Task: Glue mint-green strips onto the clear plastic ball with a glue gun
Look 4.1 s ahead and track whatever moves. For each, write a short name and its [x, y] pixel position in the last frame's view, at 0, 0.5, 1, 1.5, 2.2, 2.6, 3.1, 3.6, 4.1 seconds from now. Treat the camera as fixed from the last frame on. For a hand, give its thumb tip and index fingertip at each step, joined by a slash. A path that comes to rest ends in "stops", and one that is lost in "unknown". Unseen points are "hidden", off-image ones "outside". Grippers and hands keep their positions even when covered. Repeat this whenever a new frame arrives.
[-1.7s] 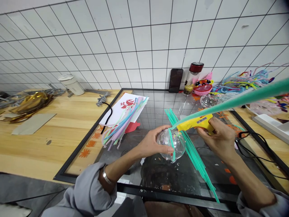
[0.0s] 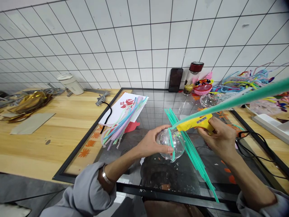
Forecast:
yellow hot glue gun: [199, 122] [199, 122] [199, 121] [199, 121] [199, 121] [199, 121] [199, 121] [201, 116] [197, 117]
long mint-green strip: [228, 104] [228, 108] [228, 110] [228, 111] [228, 112] [229, 110] [228, 111] [228, 117] [232, 112]
right hand: [200, 125]/[210, 134] [200, 125]/[209, 133] [200, 125]/[209, 133] [201, 125]/[211, 134] [201, 125]/[210, 134] [200, 124]/[207, 132] [202, 125]/[209, 134] [197, 122]/[204, 126] [198, 120]/[202, 122]

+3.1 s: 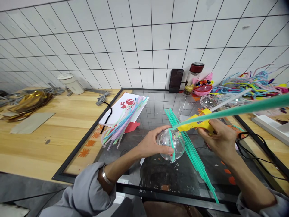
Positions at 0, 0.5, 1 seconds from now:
long mint-green strip: [228, 112] [228, 118] [232, 113]
right hand: [202, 126]/[209, 135] [197, 123]/[204, 127] [198, 120]/[202, 123]

